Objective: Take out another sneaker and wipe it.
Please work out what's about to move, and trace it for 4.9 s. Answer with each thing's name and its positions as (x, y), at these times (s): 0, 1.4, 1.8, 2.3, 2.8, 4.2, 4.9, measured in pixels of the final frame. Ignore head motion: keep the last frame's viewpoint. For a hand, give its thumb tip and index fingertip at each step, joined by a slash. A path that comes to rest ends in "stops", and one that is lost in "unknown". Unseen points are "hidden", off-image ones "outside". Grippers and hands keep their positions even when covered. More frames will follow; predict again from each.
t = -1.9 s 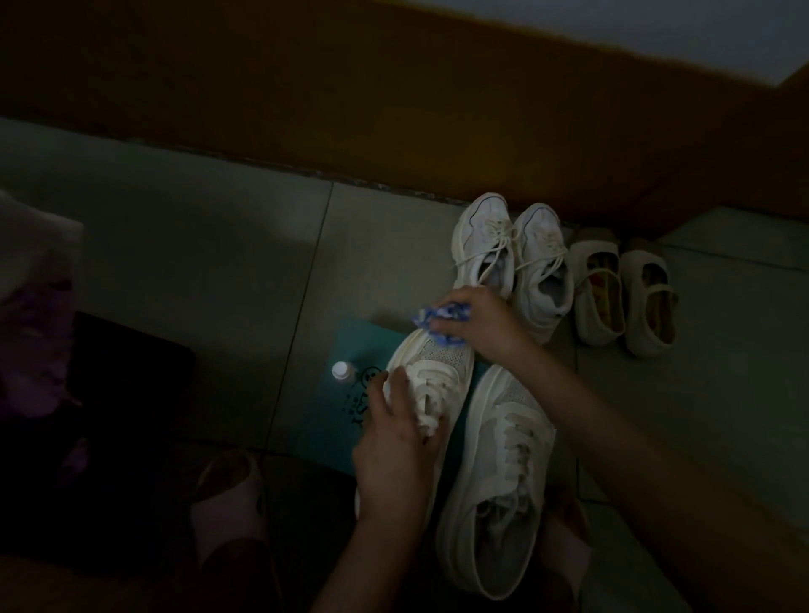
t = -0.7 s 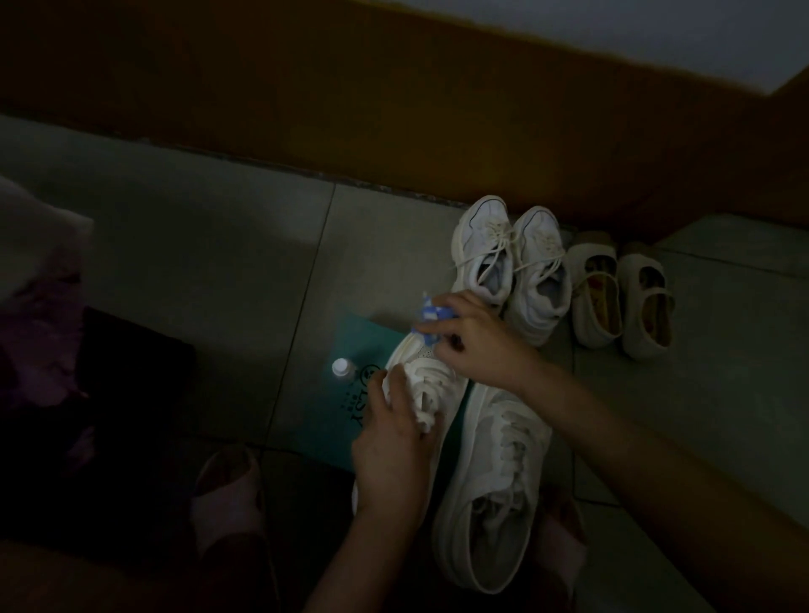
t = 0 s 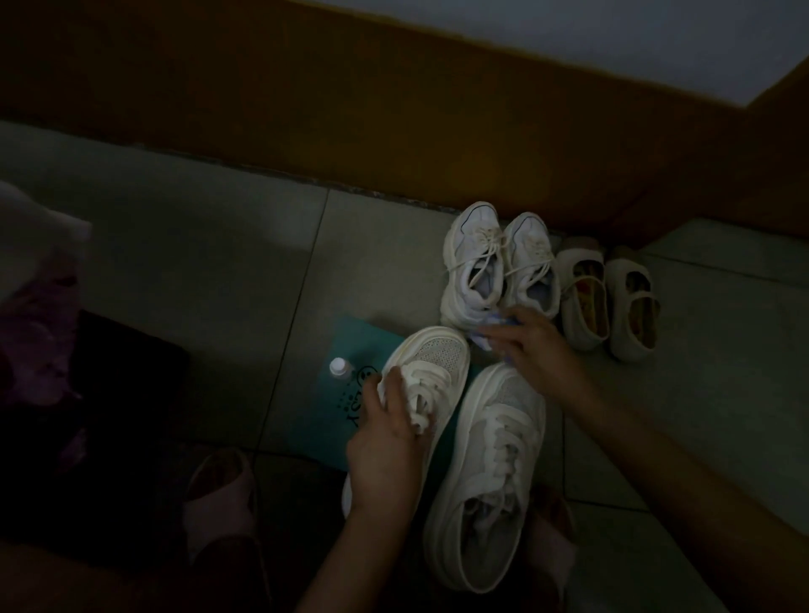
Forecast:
blue and white patterned cloth: (488, 329) (431, 316) (419, 324) (404, 334) (393, 345) (400, 360) (413, 334)
white mesh sneaker with flat laces: (412, 415) (411, 421) (401, 430) stops
left hand: (430, 423)/(396, 376) (444, 425)/(393, 377) (420, 427)/(384, 389) stops
right hand: (497, 343)/(489, 329) (437, 303)/(432, 308) (418, 336)/(404, 333) (420, 341)/(406, 348) (420, 352)/(400, 356) (392, 369)/(383, 352) (405, 341)/(401, 334)

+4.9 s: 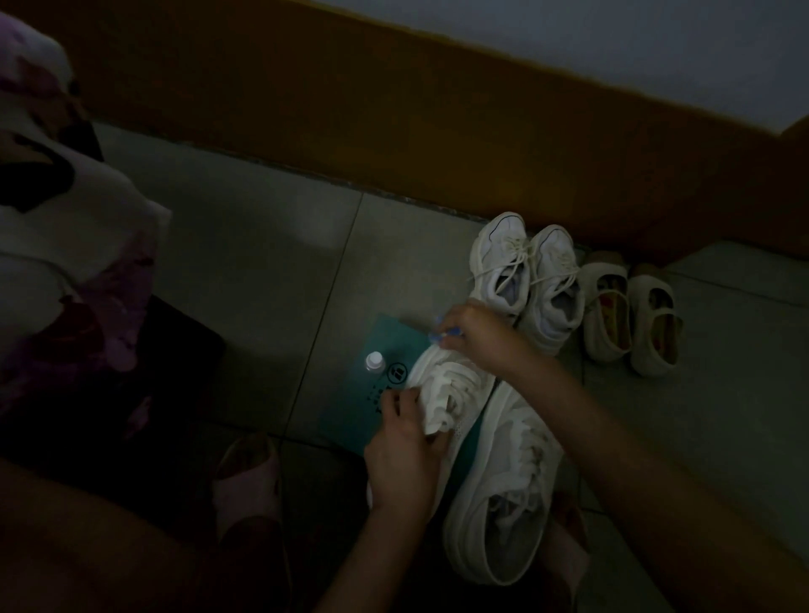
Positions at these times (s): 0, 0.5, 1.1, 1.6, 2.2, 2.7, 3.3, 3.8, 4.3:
blue and white patterned cloth: (444, 334) (466, 332) (402, 372) (457, 325) (445, 346) (421, 381) (399, 445) (396, 485) (389, 462)
white mesh sneaker with flat laces: (435, 422) (437, 423) (433, 443) (440, 431) (442, 430) (442, 430) (437, 435) (435, 435) (431, 441)
left hand: (451, 421)/(420, 386) (467, 423)/(423, 382) (408, 362)/(406, 353) (461, 330)/(456, 307) (440, 357)/(437, 359) (422, 397)/(421, 382) (394, 442)/(395, 443) (396, 487)/(391, 482) (395, 458)/(398, 475)
right hand: (436, 340)/(432, 333) (454, 320)/(445, 309) (433, 374)/(441, 331) (431, 406)/(482, 363) (456, 417)/(480, 375) (454, 416)/(479, 374) (452, 417)/(475, 376) (450, 414)/(474, 375) (446, 394)/(476, 365)

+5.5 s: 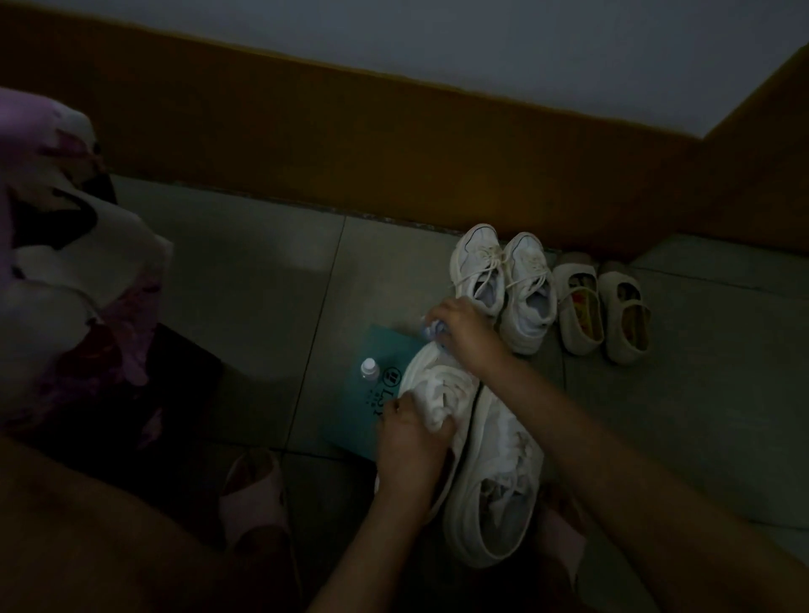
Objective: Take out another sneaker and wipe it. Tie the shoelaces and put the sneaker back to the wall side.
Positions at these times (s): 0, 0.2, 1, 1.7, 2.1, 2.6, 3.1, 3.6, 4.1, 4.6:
blue and white patterned cloth: (436, 330) (448, 328) (485, 333) (458, 401) (435, 460) (400, 538) (478, 451) (375, 414) (375, 420) (354, 418)
white mesh sneaker with flat laces: (430, 420) (429, 418) (435, 420) (419, 425) (416, 421) (425, 425) (432, 434) stops
left hand: (450, 412)/(413, 392) (456, 407)/(413, 388) (435, 399)/(409, 389) (399, 395)/(395, 394) (395, 393)/(390, 395) (410, 395)/(402, 397) (440, 407)/(417, 402) (376, 397)/(379, 416) (373, 418)/(367, 415) (420, 442)/(438, 415)
right hand: (439, 335)/(426, 328) (440, 336)/(437, 325) (484, 333)/(488, 341) (446, 399)/(450, 394) (418, 458)/(425, 449) (383, 537)/(383, 534) (464, 440)/(468, 435) (398, 422)/(387, 390) (448, 449)/(451, 426) (442, 462)/(435, 443)

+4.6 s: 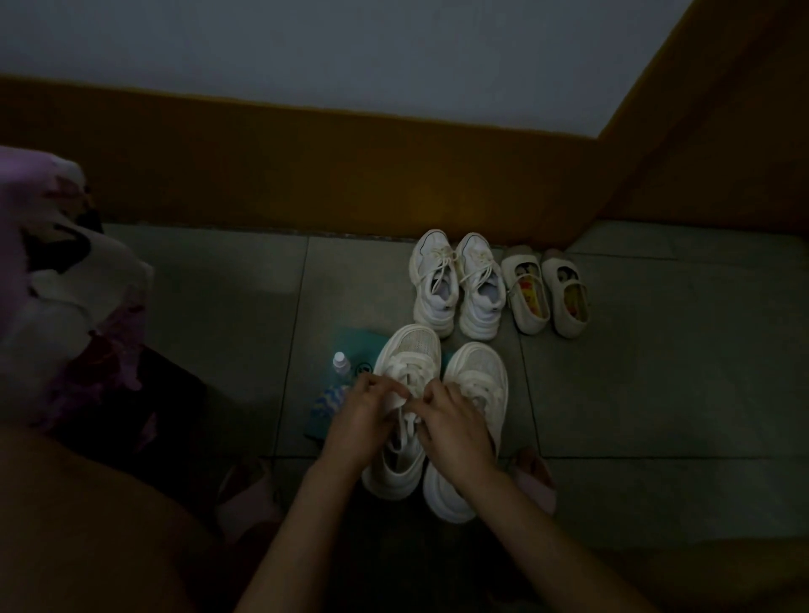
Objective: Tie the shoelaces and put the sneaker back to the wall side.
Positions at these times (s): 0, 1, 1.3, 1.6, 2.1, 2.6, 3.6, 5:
left hand: (393, 418)/(406, 392) (413, 395)/(421, 387) (407, 405)/(423, 386) (410, 410)/(414, 395) (423, 379)/(427, 385) (416, 323)/(420, 337) (415, 363)/(410, 389) (411, 387)/(410, 376)
right hand: (414, 432)/(406, 417) (483, 334)/(466, 355) (486, 329)/(468, 354) (471, 355)/(461, 365) (497, 342)/(471, 361) (472, 353)/(462, 363) (422, 373)/(433, 382) (442, 372)/(437, 374)

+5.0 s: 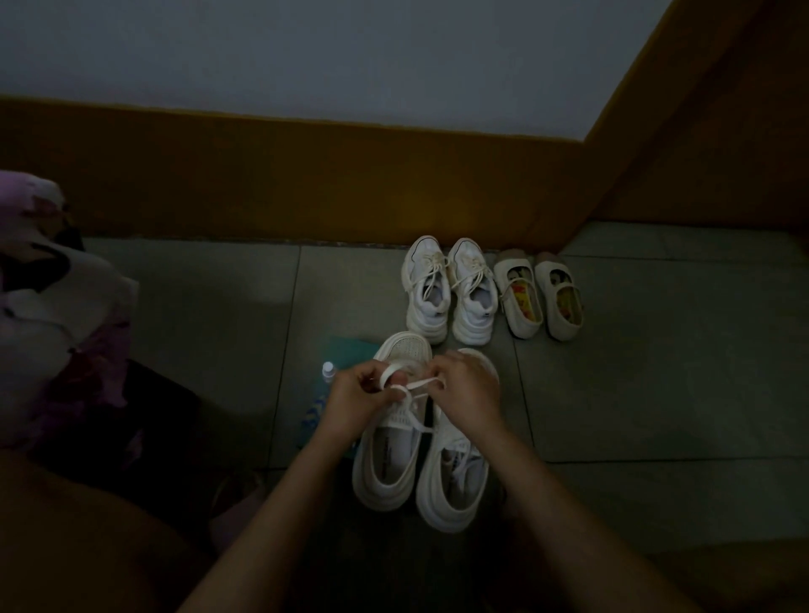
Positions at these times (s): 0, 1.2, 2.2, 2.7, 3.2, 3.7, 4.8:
left hand: (399, 396)/(398, 385) (378, 388)/(377, 377) (380, 367)/(380, 392) (397, 362)/(408, 373) (417, 382)/(418, 387) (402, 373)/(409, 396) (395, 391)/(398, 387)
right hand: (431, 380)/(426, 382) (431, 413)/(434, 414) (428, 406)/(433, 409) (408, 388)/(416, 392) (400, 362)/(397, 365) (410, 378)/(413, 378) (401, 393)/(399, 393)

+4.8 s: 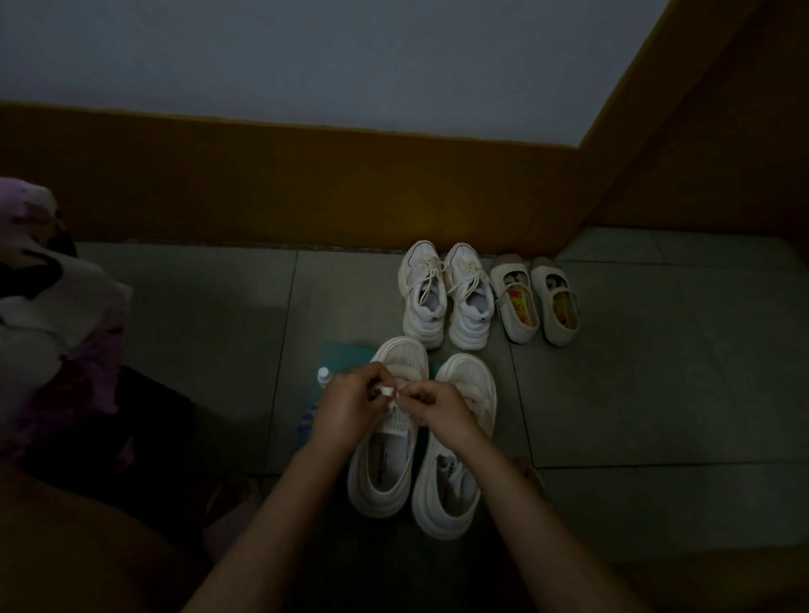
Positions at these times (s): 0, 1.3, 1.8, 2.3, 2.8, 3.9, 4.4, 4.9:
left hand: (391, 397)/(393, 392) (360, 385)/(365, 397) (350, 385)/(356, 398) (410, 388)/(410, 381) (449, 443)/(466, 425) (471, 407)/(469, 418) (475, 362)/(481, 382) (482, 421)/(478, 427)
right hand: (396, 399)/(395, 399) (423, 412)/(423, 418) (434, 416)/(428, 418) (464, 422)/(469, 422) (472, 450)/(480, 435) (486, 421)/(479, 427) (523, 383)/(504, 406) (485, 392)/(471, 390)

